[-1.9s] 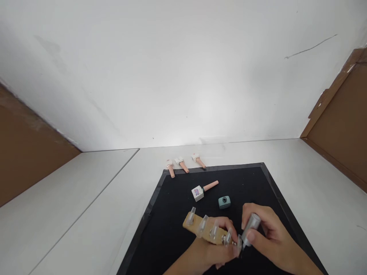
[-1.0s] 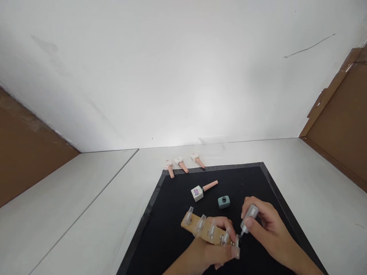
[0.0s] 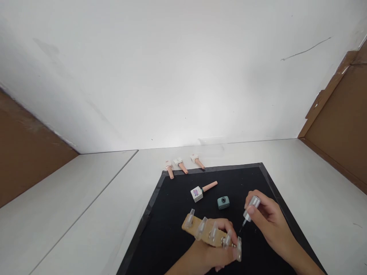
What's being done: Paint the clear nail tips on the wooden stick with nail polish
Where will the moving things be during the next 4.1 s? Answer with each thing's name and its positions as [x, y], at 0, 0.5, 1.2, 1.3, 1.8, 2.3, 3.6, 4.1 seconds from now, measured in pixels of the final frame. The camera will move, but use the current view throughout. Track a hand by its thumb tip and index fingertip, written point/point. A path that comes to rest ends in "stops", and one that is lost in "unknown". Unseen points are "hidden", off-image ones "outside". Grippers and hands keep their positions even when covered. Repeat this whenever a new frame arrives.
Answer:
silver nail polish brush cap: [251, 209] [251, 209] [252, 221] [248, 225] [255, 201] [255, 201] [255, 219] [255, 219]
left hand: [243, 253]/[233, 247] [244, 251]/[234, 248] [246, 248]/[233, 246] [250, 249]/[233, 245] [245, 251]/[235, 251] [239, 247]/[231, 244] [244, 244]/[232, 238] [244, 244]/[232, 240]
right hand: [244, 203]/[249, 217] [240, 205]/[256, 218] [240, 219]/[257, 228] [236, 227]/[257, 232] [247, 195]/[251, 208] [253, 194]/[254, 203] [246, 210]/[250, 228] [244, 210]/[251, 230]

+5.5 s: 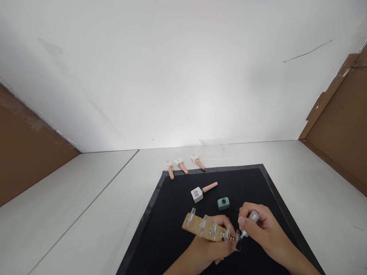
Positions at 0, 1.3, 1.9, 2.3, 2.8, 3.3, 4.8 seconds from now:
right hand: [233, 217]/[244, 235] [240, 212]/[247, 231] [238, 221]/[247, 237] [240, 209]/[245, 225] [240, 222]/[247, 238] [243, 207]/[249, 226] [232, 222]/[245, 245]

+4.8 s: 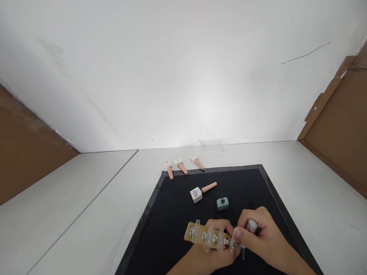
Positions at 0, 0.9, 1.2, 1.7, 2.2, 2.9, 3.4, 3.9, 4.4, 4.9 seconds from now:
wooden stick with clear nail tips: [214, 239] [212, 242] [212, 239] [213, 239] [205, 233] [206, 236] [207, 234] [209, 236] [211, 235] [209, 223]
silver nail polish brush cap: [250, 230] [251, 220] [252, 229] [251, 223] [253, 224] [248, 219] [248, 228] [249, 217] [249, 226] [248, 211]
left hand: [241, 249]/[228, 249] [238, 258]/[234, 251] [239, 254]/[230, 249] [239, 253]/[233, 248] [235, 248]/[227, 243] [238, 253]/[226, 244] [239, 247]/[227, 242] [239, 252]/[228, 246] [236, 249]/[232, 242] [233, 227]/[225, 226]
right hand: [231, 224]/[244, 246] [238, 210]/[250, 231] [234, 220]/[246, 241] [235, 216]/[245, 234] [245, 213]/[243, 231] [239, 209]/[239, 225] [236, 218]/[240, 236] [237, 207]/[244, 225] [233, 215]/[242, 238] [236, 204]/[241, 219]

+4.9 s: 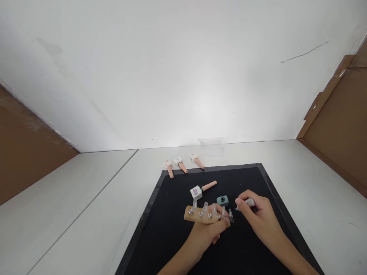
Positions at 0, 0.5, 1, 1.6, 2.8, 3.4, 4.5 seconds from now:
wooden stick with clear nail tips: [209, 216] [202, 211] [203, 213] [203, 218] [203, 221] [203, 222] [208, 229]
silver nail polish brush cap: [247, 204] [247, 194] [243, 199] [248, 205] [242, 207] [244, 203] [246, 204]
left hand: [232, 220]/[225, 219] [225, 213]/[219, 211] [227, 215]/[221, 212] [233, 222]/[222, 221] [234, 227]/[224, 224] [231, 229]/[224, 226] [239, 241]/[230, 237]
right hand: [235, 197]/[240, 211] [237, 196]/[238, 192] [236, 198]/[234, 203] [243, 203]/[238, 209] [233, 207]/[239, 219] [235, 201]/[237, 210] [236, 203]/[244, 217]

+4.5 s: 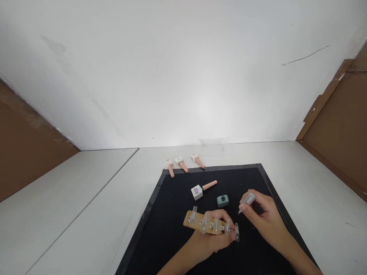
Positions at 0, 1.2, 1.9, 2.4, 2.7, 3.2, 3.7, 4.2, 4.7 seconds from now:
silver nail polish brush cap: [247, 202] [247, 205] [244, 213] [247, 211] [247, 200] [248, 201] [248, 205] [248, 207] [244, 212]
left hand: [240, 236]/[231, 232] [239, 232]/[228, 230] [241, 234]/[229, 231] [241, 235]/[229, 232] [241, 235]/[229, 232] [240, 237]/[229, 235] [239, 235]/[229, 232] [229, 233]/[222, 229] [233, 232]/[224, 228]
right hand: [237, 202]/[245, 214] [238, 202]/[244, 215] [234, 214]/[244, 226] [237, 211]/[245, 223] [239, 200]/[243, 211] [240, 199]/[243, 211] [239, 204]/[243, 216] [247, 206]/[239, 212] [234, 218]/[235, 220]

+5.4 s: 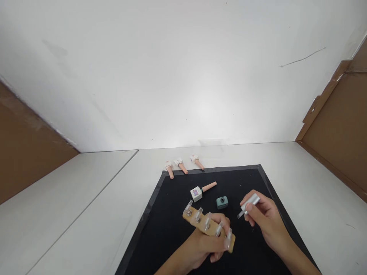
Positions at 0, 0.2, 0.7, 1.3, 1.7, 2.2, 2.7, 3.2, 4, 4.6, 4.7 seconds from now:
wooden stick with clear nail tips: [209, 228] [210, 225] [212, 229] [218, 227] [214, 223] [216, 227] [217, 228] [220, 228] [219, 231] stops
silver nail polish brush cap: [249, 204] [247, 217] [249, 202] [250, 201] [250, 201] [250, 199] [249, 207] [245, 213] [252, 205] stops
left hand: [234, 245]/[225, 239] [235, 241]/[226, 236] [241, 244]/[230, 237] [235, 239]/[234, 226] [234, 233]/[224, 220] [235, 230]/[226, 223] [235, 229]/[225, 225] [240, 231]/[229, 227] [238, 235]/[230, 231] stops
right hand: [244, 202]/[241, 211] [243, 219]/[239, 227] [240, 200]/[244, 211] [242, 199]/[243, 208] [241, 200]/[243, 208] [241, 197]/[245, 207] [240, 202]/[243, 215] [233, 212]/[244, 226] [247, 203]/[243, 212] [246, 209]/[249, 213] [248, 208]/[251, 212]

